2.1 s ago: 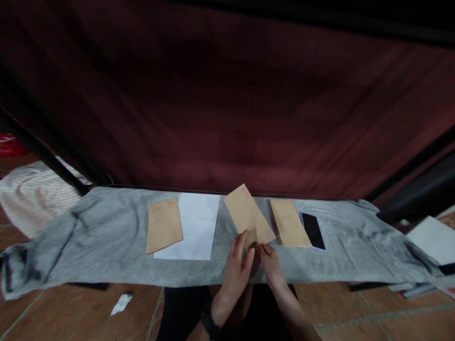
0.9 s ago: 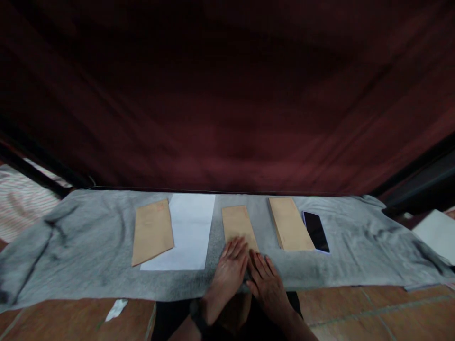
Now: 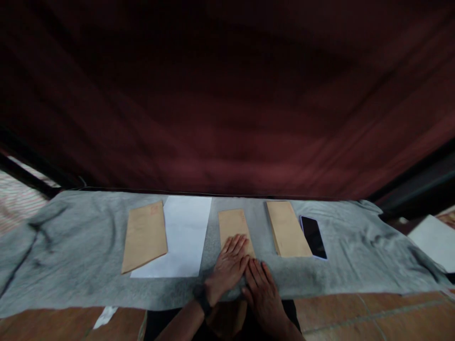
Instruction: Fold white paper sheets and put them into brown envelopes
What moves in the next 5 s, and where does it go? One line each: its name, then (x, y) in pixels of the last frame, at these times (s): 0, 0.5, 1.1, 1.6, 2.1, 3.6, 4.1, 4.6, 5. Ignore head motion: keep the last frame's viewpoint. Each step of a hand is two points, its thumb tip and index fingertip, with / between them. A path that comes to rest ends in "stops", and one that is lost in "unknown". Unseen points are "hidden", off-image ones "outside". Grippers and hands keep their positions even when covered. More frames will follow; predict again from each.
brown envelope: (235, 235) (236, 238) (234, 234) (233, 234) (235, 237) (278, 223) (289, 229) stops
left hand: (245, 258)/(251, 242) (238, 303)/(242, 273) (231, 304)/(237, 277) (232, 300)/(238, 276) (228, 274)/(228, 261) (236, 271)/(234, 266) (238, 277)/(236, 271) (236, 278)/(235, 273) (185, 261)/(185, 249)
right hand: (246, 287)/(243, 268) (252, 293)/(251, 268) (231, 253)/(233, 236) (234, 237)/(240, 223) (256, 279)/(256, 259) (287, 259)/(287, 265) (300, 250)/(301, 258) (294, 258)/(290, 264) (253, 274)/(251, 257)

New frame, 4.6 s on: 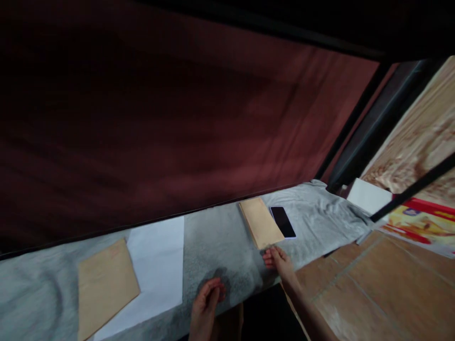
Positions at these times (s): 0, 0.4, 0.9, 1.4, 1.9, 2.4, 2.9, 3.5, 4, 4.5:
white paper sheet: (155, 267) (155, 267) (158, 269) (170, 267) (212, 260) (208, 260) (207, 264) (207, 263) (205, 267) (207, 262)
left hand: (220, 287)/(220, 284) (163, 294)/(162, 281) (176, 304)/(174, 287) (189, 295)/(199, 274) (233, 287)/(238, 281) (206, 282)/(199, 267) (182, 282)/(175, 273) (188, 297)/(187, 299) (174, 301)/(174, 296) (204, 247)/(202, 235)
right hand: (269, 247)/(268, 253) (240, 277)/(234, 262) (237, 279)/(235, 261) (238, 277)/(235, 263) (241, 257)/(236, 251) (218, 277)/(214, 260) (218, 277)/(216, 259) (218, 272)/(215, 257) (212, 272)/(208, 255) (210, 272)/(208, 255)

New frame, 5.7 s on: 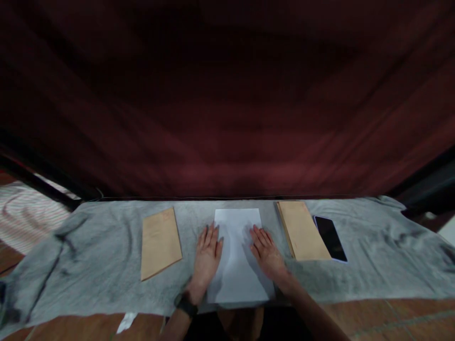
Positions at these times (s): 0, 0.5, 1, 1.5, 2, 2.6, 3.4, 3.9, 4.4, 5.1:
white paper sheet: (238, 252) (238, 255) (239, 255) (238, 258) (240, 259) (242, 265) (240, 250) stops
left hand: (220, 243)/(218, 229) (195, 278)/(196, 266) (220, 304)/(229, 280) (218, 306)/(229, 298) (205, 297)/(222, 284) (212, 301)/(223, 292) (214, 263)/(213, 257) (212, 261)/(213, 249) (248, 250)/(244, 235) (227, 244)/(219, 230)
right hand: (253, 247)/(250, 232) (267, 276)/(263, 258) (269, 288)/(264, 266) (283, 294)/(265, 275) (275, 293)/(262, 277) (272, 302)/(257, 289) (269, 265)/(266, 251) (267, 260)/(265, 244) (244, 257)/(239, 240) (248, 244)/(251, 230)

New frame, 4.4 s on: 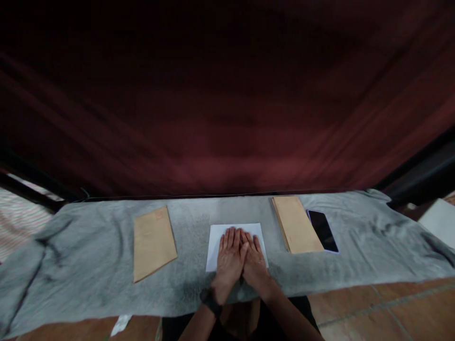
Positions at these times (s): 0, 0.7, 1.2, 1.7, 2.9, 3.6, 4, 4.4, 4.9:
left hand: (245, 245)/(240, 231) (223, 241)/(215, 227) (222, 242)/(214, 227) (246, 243)/(240, 227) unknown
right hand: (240, 253)/(235, 237) (244, 240)/(247, 226) (249, 242)/(251, 227) (251, 243)/(251, 227) (246, 253)/(247, 233) (255, 236)/(252, 230) (251, 252)/(250, 236) (246, 264)/(241, 249) (246, 264)/(242, 248)

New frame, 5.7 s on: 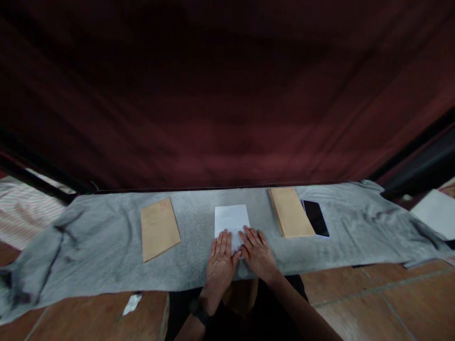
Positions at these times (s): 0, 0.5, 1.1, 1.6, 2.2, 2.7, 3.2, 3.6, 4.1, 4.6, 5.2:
left hand: (237, 252)/(233, 235) (230, 259)/(222, 239) (222, 262)/(226, 245) (217, 253)/(223, 246) (216, 255)/(226, 247) (220, 242)/(224, 242) (220, 236)/(221, 240) (221, 226)/(220, 228) (221, 224)/(218, 225) (221, 224)/(219, 225) (244, 228)/(243, 217)
right hand: (244, 248)/(240, 234) (250, 257)/(249, 239) (247, 268)/(242, 250) (250, 257)/(244, 246) (253, 256)/(245, 251) (254, 243)/(251, 245) (253, 236)/(251, 240) (252, 228)/(253, 221) (250, 224)/(251, 218) (240, 232)/(240, 218) (243, 233)/(241, 219)

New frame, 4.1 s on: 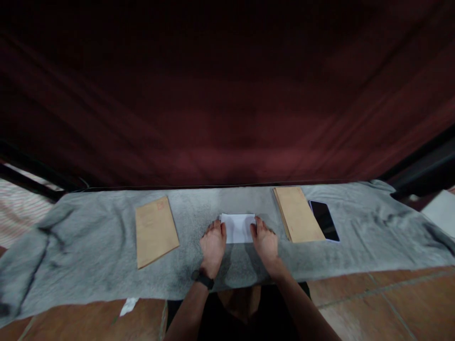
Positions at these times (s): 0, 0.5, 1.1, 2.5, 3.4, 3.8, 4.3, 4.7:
white paper sheet: (238, 228) (235, 229) (236, 228) (236, 229) (237, 227) (239, 229) (231, 208) (237, 228)
left hand: (223, 226)/(220, 227) (222, 226)/(220, 226) (247, 231)/(246, 218) (219, 242)/(213, 227) (238, 236)/(236, 220) (239, 236)/(234, 219) (213, 236)/(200, 224) (239, 237)/(238, 223)
right hand: (254, 226)/(254, 219) (244, 235)/(243, 220) (247, 236)/(244, 221) (245, 239)/(249, 223) (249, 224)/(245, 215) (246, 221)/(245, 213) (251, 215)/(241, 211) (254, 246)/(243, 239)

